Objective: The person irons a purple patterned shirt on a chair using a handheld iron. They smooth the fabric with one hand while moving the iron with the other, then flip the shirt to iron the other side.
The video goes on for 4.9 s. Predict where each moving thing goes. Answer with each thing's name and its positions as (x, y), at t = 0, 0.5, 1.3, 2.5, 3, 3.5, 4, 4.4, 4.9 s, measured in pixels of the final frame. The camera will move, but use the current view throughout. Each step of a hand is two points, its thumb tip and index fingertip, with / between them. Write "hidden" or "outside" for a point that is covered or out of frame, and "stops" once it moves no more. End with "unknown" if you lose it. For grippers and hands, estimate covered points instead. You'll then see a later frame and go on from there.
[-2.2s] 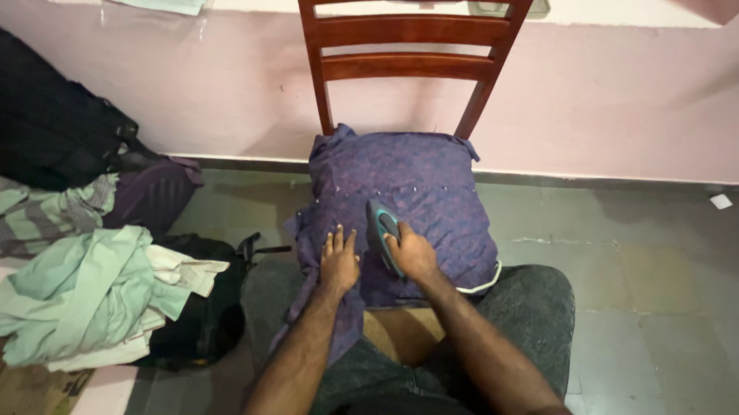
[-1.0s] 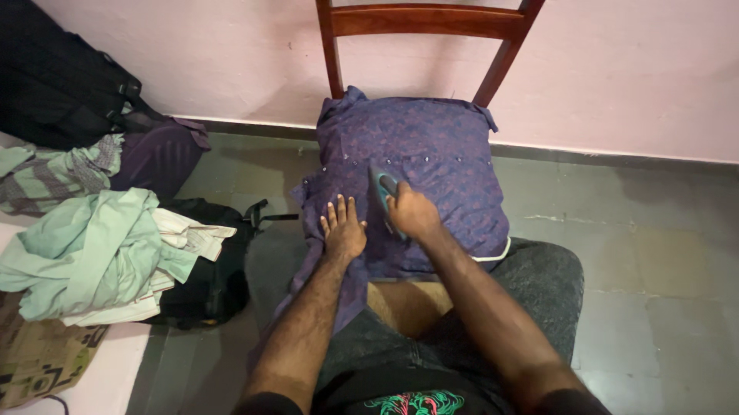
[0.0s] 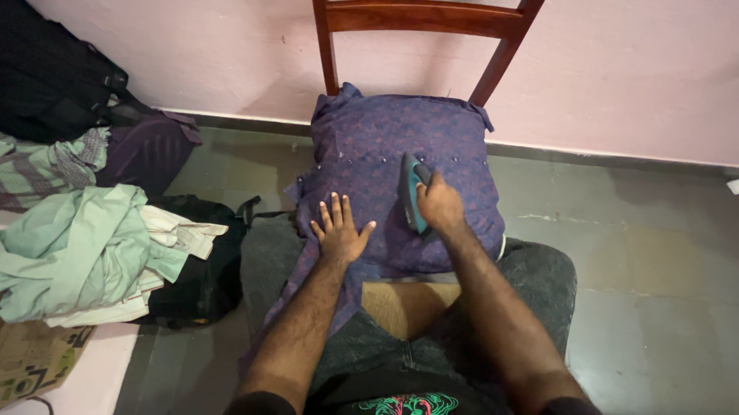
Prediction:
teal and grey clothes iron: (415, 193) (403, 220) (483, 211) (477, 232) (447, 239) (442, 182) (435, 208) (434, 198) (437, 190)
left hand: (373, 225)/(342, 196) (369, 220)/(342, 194) (379, 226)/(342, 194) (375, 223)/(339, 194) (376, 225)/(341, 194) (375, 224)/(340, 193) (375, 224)/(342, 197) (383, 235)/(363, 197) (387, 240)/(361, 196)
right hand: (420, 183)/(435, 176) (408, 222)/(419, 209) (495, 202)/(502, 206) (485, 228)/(499, 231) (459, 237)/(467, 231) (450, 168)/(456, 177) (442, 199)/(450, 203) (440, 187)/(447, 192) (443, 177)/(454, 180)

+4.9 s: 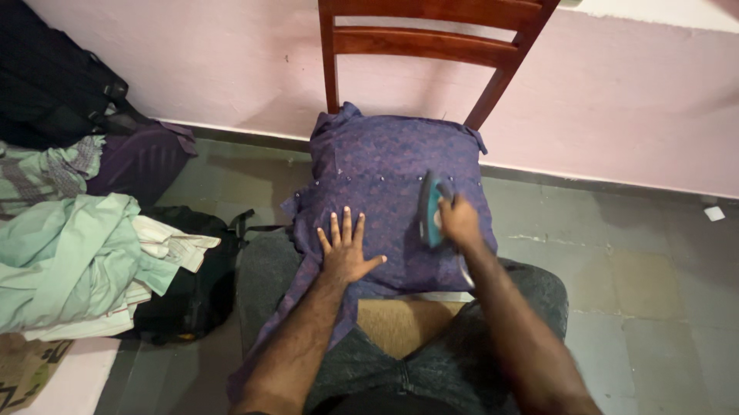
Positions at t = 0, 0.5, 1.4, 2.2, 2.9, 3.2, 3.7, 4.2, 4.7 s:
teal and grey clothes iron: (434, 211) (413, 233) (402, 246) (379, 219) (402, 197) (409, 224) (433, 210) (436, 224) (468, 209)
left hand: (384, 260)/(359, 215) (382, 258)/(358, 213) (356, 229)/(334, 211) (351, 234)/(346, 212) (379, 248)/(366, 214) stops
right hand: (441, 199)/(451, 202) (421, 226)/(430, 225) (406, 241)/(416, 236) (380, 209)/(393, 208) (408, 184)/(420, 169) (413, 217)/(425, 201) (442, 199)/(452, 187) (444, 215)/(456, 203) (480, 192)/(487, 185)

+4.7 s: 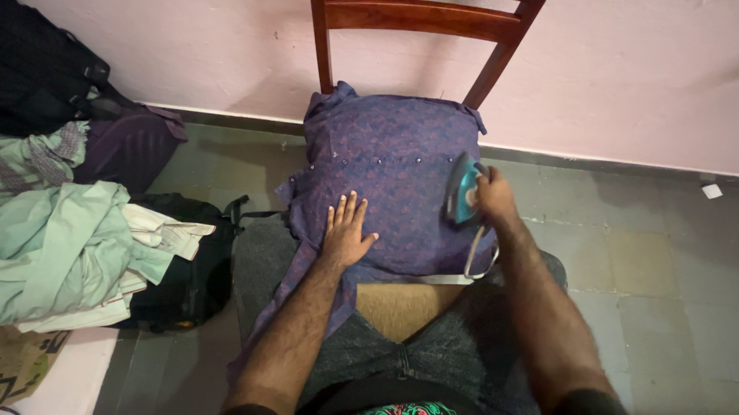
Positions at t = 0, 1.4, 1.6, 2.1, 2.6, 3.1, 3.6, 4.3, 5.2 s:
teal and grey clothes iron: (465, 191) (486, 210) (484, 228) (439, 233) (366, 243) (464, 217) (415, 215) (407, 214) (404, 224)
left hand: (376, 237)/(363, 200) (377, 238)/(360, 199) (377, 238)/(359, 198) (372, 234)/(351, 198) (336, 204)/(327, 187) (371, 257)/(347, 197) (365, 241)/(333, 200) (364, 220)/(348, 194) (333, 200)/(313, 187)
right hand: (478, 173)/(485, 166) (507, 196)/(505, 192) (504, 217)/(506, 212) (445, 232)/(457, 212) (360, 261)/(365, 229) (474, 212)/(484, 197) (420, 210)/(429, 193) (410, 206)/(420, 187) (409, 218)/(416, 198)

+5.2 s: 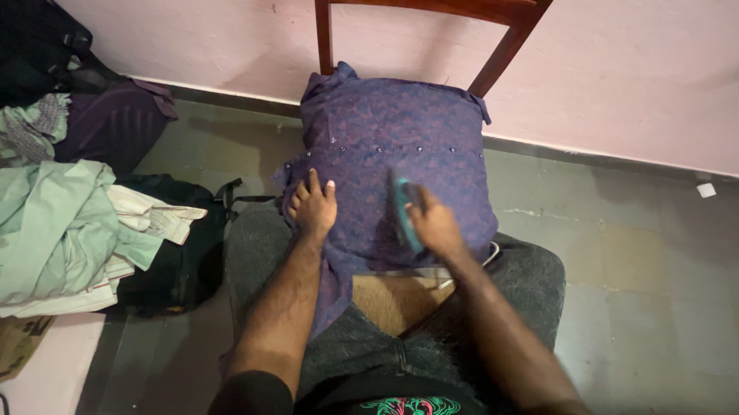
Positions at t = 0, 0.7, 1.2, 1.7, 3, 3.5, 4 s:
teal and grey clothes iron: (405, 211) (377, 183) (376, 183) (406, 193) (414, 196) (420, 203) (438, 178)
left hand: (331, 184)/(311, 169) (344, 185)/(328, 166) (339, 183)/(321, 162) (360, 195)/(340, 167) (375, 210)/(351, 168) stops
right hand: (410, 205)/(418, 185) (379, 172)/(387, 151) (379, 172)/(387, 153) (414, 189)/(421, 171) (415, 188)/(424, 166) (423, 195)/(431, 175) (447, 161)/(461, 148)

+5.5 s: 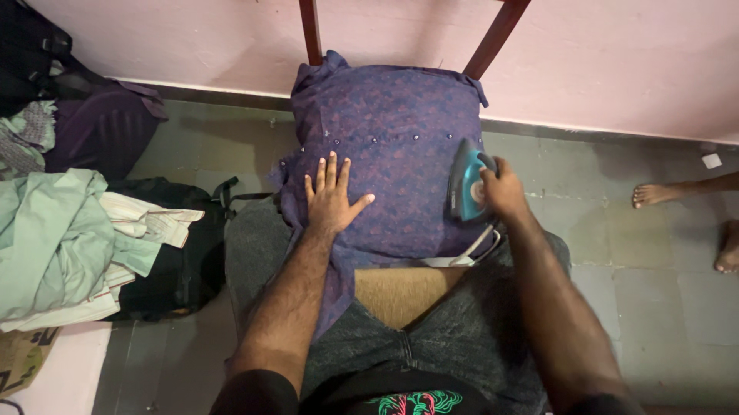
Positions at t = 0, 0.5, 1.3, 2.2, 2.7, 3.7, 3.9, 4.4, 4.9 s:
teal and grey clothes iron: (469, 182) (478, 184) (492, 210) (360, 215) (417, 199) (389, 195) (354, 204) (414, 188) (463, 188)
left hand: (372, 199)/(345, 159) (372, 199)/(345, 159) (372, 199)/(345, 160) (336, 178)/(328, 161) (378, 206)/(363, 167) (334, 180)/(305, 165) (322, 174)/(300, 162) (369, 202)/(342, 164) (370, 204)/(335, 166)
right hand: (483, 166)/(492, 155) (500, 170)/(501, 166) (515, 197)/(510, 193) (359, 223)/(367, 193) (429, 200)/(436, 181) (395, 196)/(402, 173) (356, 205)/(363, 177) (428, 185)/(437, 164) (483, 181)/(492, 168)

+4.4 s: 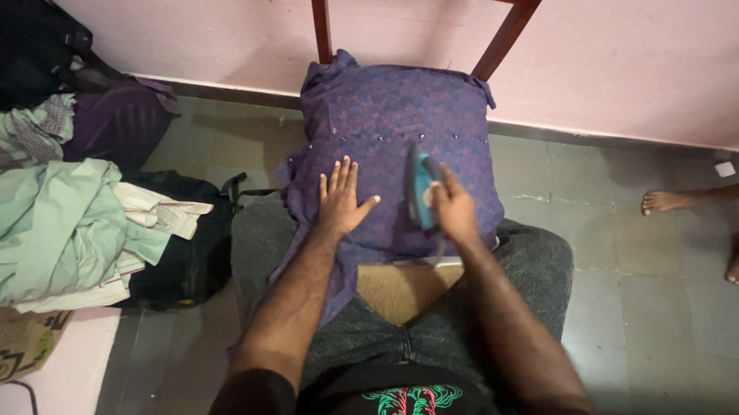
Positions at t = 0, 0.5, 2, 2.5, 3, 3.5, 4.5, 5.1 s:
teal and grey clothes iron: (423, 187) (472, 189) (466, 188) (402, 211) (396, 220) (473, 217) (337, 192) (333, 195)
left hand: (377, 200)/(352, 162) (379, 202)/(346, 163) (359, 186)/(327, 161) (337, 179)/(327, 160) (344, 185)/(326, 161) (311, 176)/(300, 170) (295, 187)/(292, 185) (272, 177)/(276, 167)
right hand: (437, 184)/(446, 163) (492, 182)/(501, 169) (474, 188)/(490, 172) (407, 215)/(414, 194) (403, 240)/(409, 209) (483, 221)/(495, 198) (343, 201)/(347, 184) (337, 208)/(337, 188)

